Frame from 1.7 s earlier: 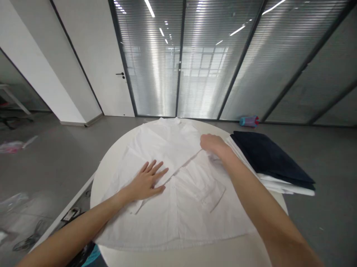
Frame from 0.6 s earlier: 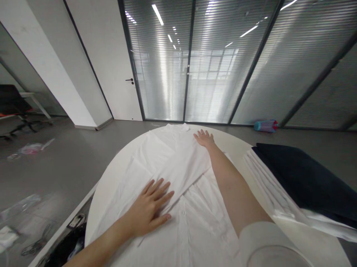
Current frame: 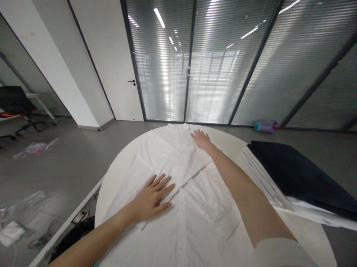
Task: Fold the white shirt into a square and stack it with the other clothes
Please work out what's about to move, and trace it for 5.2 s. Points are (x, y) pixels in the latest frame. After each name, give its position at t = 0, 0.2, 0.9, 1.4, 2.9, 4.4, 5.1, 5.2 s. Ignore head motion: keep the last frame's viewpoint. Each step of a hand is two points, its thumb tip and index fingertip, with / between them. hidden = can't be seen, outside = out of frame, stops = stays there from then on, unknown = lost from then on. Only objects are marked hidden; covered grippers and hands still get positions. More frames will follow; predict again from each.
white shirt: (178, 189) (178, 189) (178, 189) (178, 188) (178, 187) (181, 196) stops
left hand: (169, 205)/(176, 185) (170, 206)/(176, 187) (169, 141)/(170, 145) (167, 120)/(168, 123) (193, 141)/(193, 137) (177, 175)/(182, 162) (147, 190)/(150, 176) (156, 193)/(159, 180)
right hand: (191, 135)/(194, 132) (184, 149)/(186, 144) (197, 185)/(195, 170) (197, 185)/(194, 172) unknown

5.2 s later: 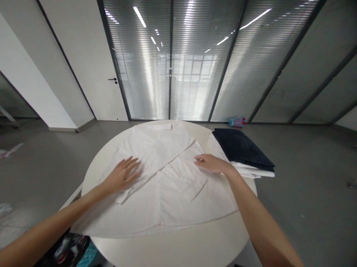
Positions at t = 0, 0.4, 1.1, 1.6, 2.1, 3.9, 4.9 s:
white shirt: (160, 174) (160, 174) (159, 174) (154, 171) (153, 172) (153, 178) (147, 178)
left hand: (138, 174)/(142, 165) (153, 136)/(153, 134) (155, 125)/(154, 123) (210, 200)/(217, 204) (223, 192)/(226, 193) (168, 194)/(166, 196) (158, 217)/(147, 215)
right hand: (194, 162)/(193, 161) (194, 164)/(194, 165) (192, 165)/(190, 162) (195, 161)/(192, 161) (193, 163)/(188, 157) (174, 126)/(177, 125) (161, 134)/(163, 133)

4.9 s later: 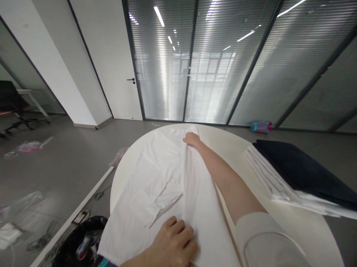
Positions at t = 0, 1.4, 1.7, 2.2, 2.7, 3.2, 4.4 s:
white shirt: (170, 189) (172, 191) (172, 190) (167, 187) (166, 187) (167, 189) (180, 185)
left hand: (199, 254)/(186, 250) (241, 250)/(231, 205) (232, 226)/(224, 193) (227, 228)/(227, 193) (232, 227)/(226, 194) (191, 240)/(203, 224) (125, 193)/(129, 196)
right hand: (185, 140)/(186, 139) (182, 142)/(184, 140) (183, 138)/(185, 135) (180, 133)/(186, 129) (177, 136)/(183, 132) (177, 137)/(183, 132) (143, 219)/(147, 218)

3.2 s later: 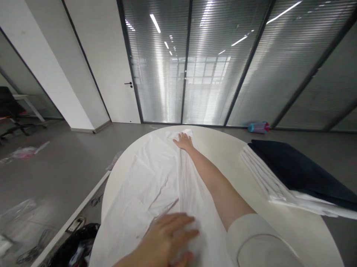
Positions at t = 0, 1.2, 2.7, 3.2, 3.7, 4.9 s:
white shirt: (165, 193) (178, 194) (177, 192) (177, 192) (183, 190) (191, 206)
left hand: (184, 247)/(196, 229) (113, 198)/(118, 202) (177, 141)/(178, 136) (173, 138)/(176, 136) (179, 140)/(180, 137) (197, 209)/(203, 193)
right hand: (173, 139)/(179, 134) (133, 225)/(138, 224) unknown

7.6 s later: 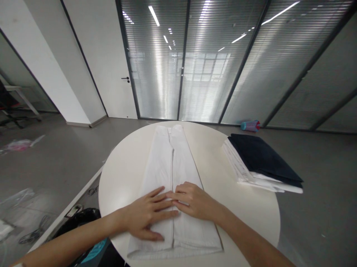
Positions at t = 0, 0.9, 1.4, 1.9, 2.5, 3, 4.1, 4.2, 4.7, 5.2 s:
white shirt: (172, 182) (173, 184) (172, 183) (172, 163) (173, 162) (173, 161) (160, 149) (155, 148) (173, 170) (167, 186)
left hand: (160, 243)/(180, 215) (142, 215)/(162, 208) (142, 223)/(158, 213) (154, 162)/(154, 171) (156, 172)/(145, 157) (165, 169)/(168, 160) (142, 166)/(141, 167) (137, 152)/(132, 155) (156, 151)/(158, 149) (183, 163)/(188, 153)
right hand: (173, 203)/(167, 198) (211, 212)/(197, 203) (206, 203)/(196, 203) (195, 170)/(194, 173) (198, 173)/(201, 158) (173, 180)/(172, 169) (198, 159)/(193, 156) (197, 159)/(193, 157) (209, 154)/(202, 153) (198, 160)/(194, 160)

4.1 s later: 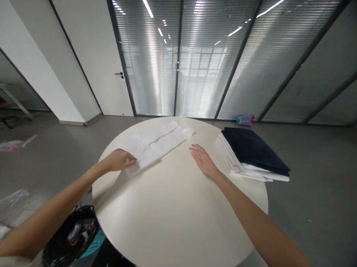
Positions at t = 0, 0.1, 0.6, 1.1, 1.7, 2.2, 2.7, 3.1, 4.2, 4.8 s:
white shirt: (153, 145) (149, 144) (167, 164) (162, 180) (160, 182) (163, 184) (165, 181) (166, 165) stops
left hand: (136, 162)/(135, 163) (131, 148)/(127, 151) (150, 147)/(153, 145) (178, 157)/(182, 148) (122, 180)/(139, 176) (124, 205)/(141, 195) (130, 199)/(137, 191) (148, 158)/(151, 162) (148, 159)/(148, 147) (161, 176)/(163, 159)
right hand: (192, 153)/(188, 150) (191, 153)/(187, 151) (202, 147)/(195, 146) (192, 154)/(187, 154) (185, 170)/(183, 173) (201, 224)/(186, 212) (199, 210)/(186, 201) (190, 171)/(189, 173) (188, 161)/(188, 158) (171, 180)/(174, 161)

